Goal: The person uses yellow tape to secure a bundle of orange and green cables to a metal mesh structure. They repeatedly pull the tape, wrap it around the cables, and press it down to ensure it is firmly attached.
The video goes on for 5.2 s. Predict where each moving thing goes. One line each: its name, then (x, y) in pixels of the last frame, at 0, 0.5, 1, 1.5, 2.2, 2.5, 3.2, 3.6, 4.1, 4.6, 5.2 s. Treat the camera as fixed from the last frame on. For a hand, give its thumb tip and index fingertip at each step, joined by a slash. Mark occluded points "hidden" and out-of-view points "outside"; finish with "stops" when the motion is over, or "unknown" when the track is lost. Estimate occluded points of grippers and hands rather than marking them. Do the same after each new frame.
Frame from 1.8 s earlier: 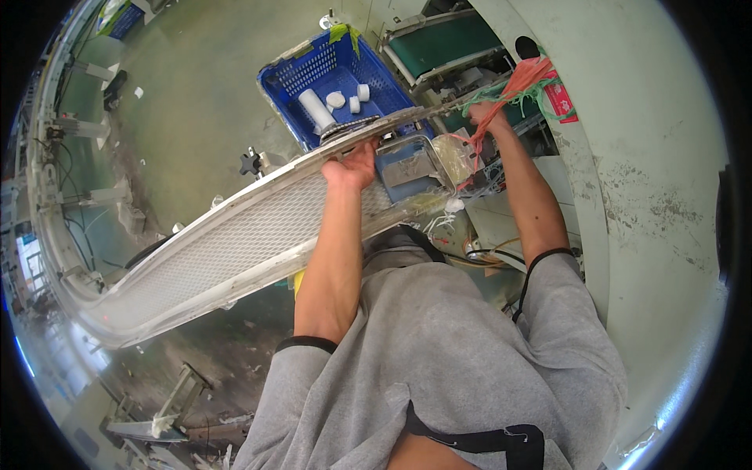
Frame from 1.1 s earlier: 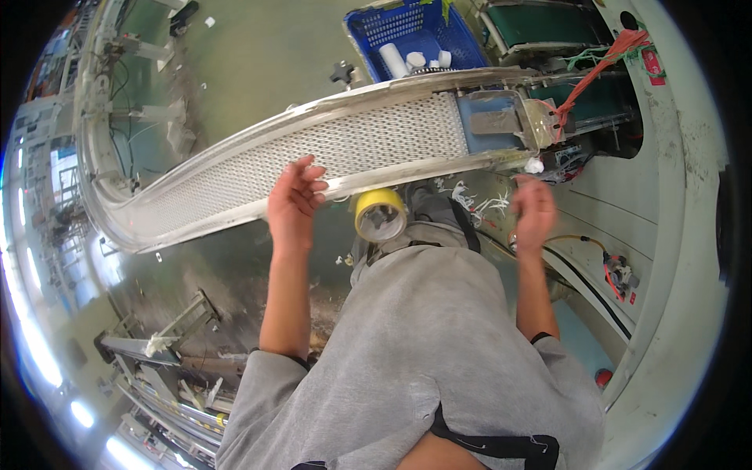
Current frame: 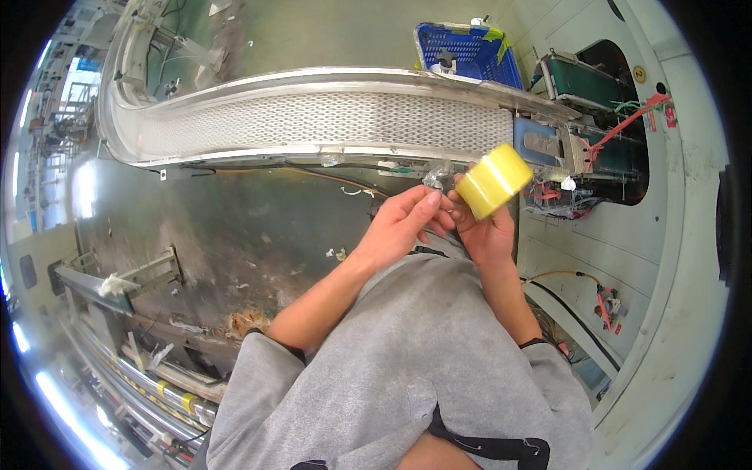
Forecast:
yellow tape roll: (493, 181) (494, 180) (466, 173) (480, 168) (481, 173) (482, 178) (483, 185) (477, 175) (452, 182) (430, 205) (434, 215)
left hand: (435, 198)/(447, 209) (459, 204)/(460, 224) (432, 185)/(432, 207) (430, 190)/(431, 183) (428, 196)/(427, 188) (433, 200)/(426, 193) (420, 197)/(414, 205) (411, 192)/(413, 206) (404, 199)/(421, 182) (412, 192)/(407, 186) (396, 204)/(385, 208)
right hand: (493, 192)/(471, 170) (484, 189)/(478, 173) (469, 182)/(464, 162) (480, 177)/(482, 168) (486, 181)/(484, 171) (485, 186)/(484, 177) (500, 185)/(486, 177) (494, 168)/(478, 170) (472, 165)/(458, 174) (454, 194)/(447, 180) (424, 233)/(437, 208)

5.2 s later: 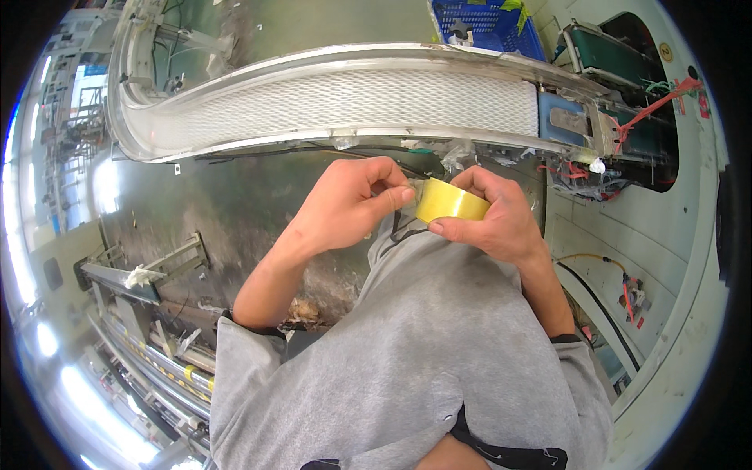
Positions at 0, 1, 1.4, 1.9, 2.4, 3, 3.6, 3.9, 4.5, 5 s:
yellow tape roll: (451, 204) (496, 213) (565, 227) (644, 306) (637, 344) (640, 361) (637, 392) (663, 374) (638, 384) (689, 304)
strip of clear tape: hidden (397, 182) (359, 192) (309, 368) (270, 358) (208, 365) (168, 366) (152, 364) (181, 353) (250, 349)
left hand: (408, 194)/(397, 198) (339, 160)/(333, 169) (156, 170)/(156, 182) (92, 250)/(96, 246) (102, 252)/(107, 259) (100, 228)/(96, 220) (103, 261)/(99, 255) (101, 276)/(98, 271) (105, 272)/(102, 267) (109, 298)/(106, 293)
right hand: (438, 226)/(453, 197) (491, 244)/(484, 173) (555, 241)/(561, 197) (616, 360)/(633, 342) (614, 379)/(644, 322) (601, 438)/(610, 428) outside/(612, 451) (614, 459)/(617, 452) outside (642, 402)/(658, 391)

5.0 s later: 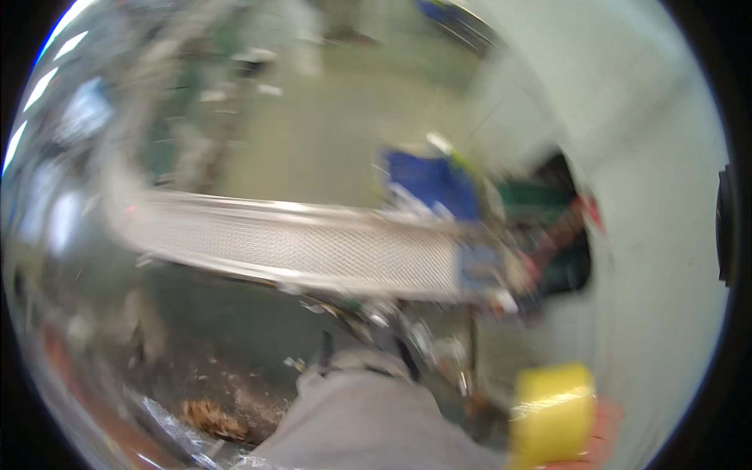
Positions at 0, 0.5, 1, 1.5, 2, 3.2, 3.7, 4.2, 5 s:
yellow tape roll: (552, 414) (455, 371) (426, 360) (403, 349) stops
strip of clear tape: (176, 435) (167, 451) (193, 459) (176, 444) (156, 462) (207, 448) (272, 382) (315, 377) (335, 346)
left hand: (66, 310)/(65, 303) (79, 294)/(83, 291) (92, 288)/(96, 284) (97, 289)/(102, 289) (109, 286)/(111, 289) (167, 247)/(168, 254) (204, 237)/(203, 243) (236, 241)/(234, 252) (271, 254)/(268, 264)
right hand: outside/(518, 461) (482, 360)/(479, 365) (436, 361)/(455, 351) (392, 362)/(406, 347) (385, 356)/(394, 337) (531, 389)/(538, 376) (591, 271)/(586, 264) (541, 265)/(533, 260) (540, 254)/(539, 248)

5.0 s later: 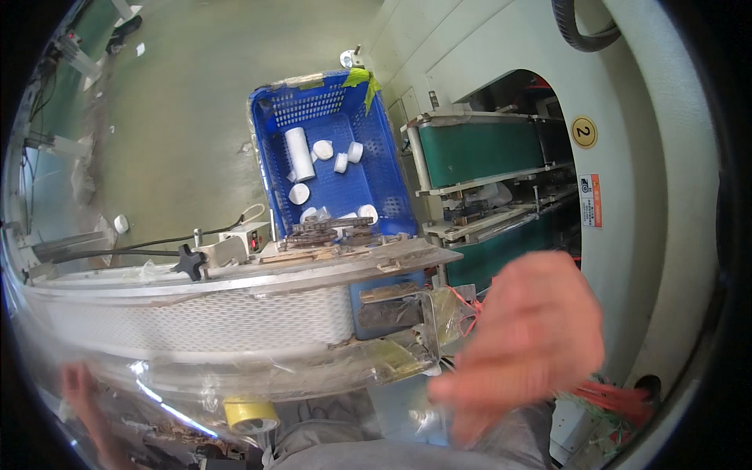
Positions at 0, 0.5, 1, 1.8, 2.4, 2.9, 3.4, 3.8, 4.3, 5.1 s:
strip of clear tape: (194, 417) (262, 337) (330, 316) (395, 272) (388, 264) (395, 276) (421, 248) (375, 263) (375, 260) (383, 255)
left hand: (78, 365)/(84, 375) (106, 377)/(109, 387) (184, 352)/(183, 355) (260, 312)/(256, 307) (267, 336)/(265, 330) (264, 333)/(261, 327) (265, 285)/(259, 266) (237, 286)/(231, 270) (240, 301)/(239, 290) (248, 299)/(247, 290)
right hand: (453, 374)/(450, 362) (495, 216)/(474, 223) (508, 246)/(506, 241) (524, 233)/(521, 229) (531, 231)/(530, 226) (545, 240)/(544, 234) (563, 239)/(560, 232) (541, 243)/(541, 233) (534, 246)/(533, 237) (520, 242)/(517, 234)

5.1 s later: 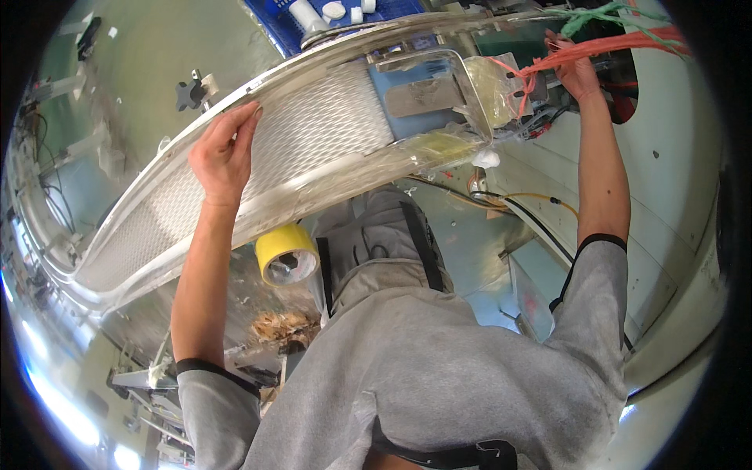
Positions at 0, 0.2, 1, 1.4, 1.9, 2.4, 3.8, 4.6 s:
strip of clear tape: (399, 41) (412, 38) (434, 41) (440, 45) (441, 51) (445, 50) (433, 41) (431, 37)
left hand: (256, 115)/(254, 105) (267, 114)/(266, 106) (296, 103)/(298, 96) (305, 101)/(306, 94) (307, 101)/(308, 94) (311, 105)/(313, 99) (308, 90)/(303, 90) (311, 78)/(312, 98)
right hand: (561, 43)/(556, 35) (557, 39)/(552, 34) (563, 34)/(558, 32) (564, 36)/(559, 33) (564, 34)/(560, 31) (566, 36)/(562, 34) (563, 28)/(553, 29) (567, 25)/(559, 36)

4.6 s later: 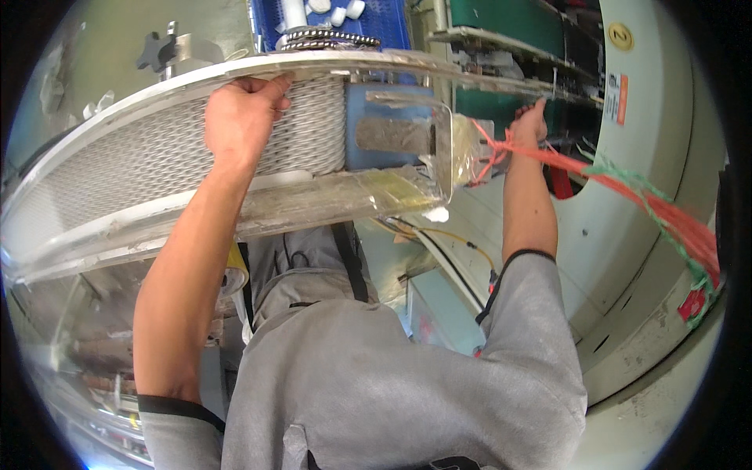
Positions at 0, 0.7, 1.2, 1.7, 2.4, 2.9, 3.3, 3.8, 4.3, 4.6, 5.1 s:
left hand: (290, 77)/(280, 99) (291, 82)/(289, 97) (291, 80)/(290, 94) (291, 80)/(290, 93) (293, 78)/(290, 90) (294, 77)/(290, 92) (295, 79)/(292, 92) stops
right hand: (542, 98)/(530, 106) (539, 97)/(530, 102) (536, 81)/(530, 91) (530, 93)/(524, 93) (558, 102)/(548, 109) (536, 96)/(532, 98) (539, 102)/(532, 101) (545, 92)/(536, 91) (540, 83)/(535, 86) (554, 85)/(532, 89) (519, 81)/(506, 91)

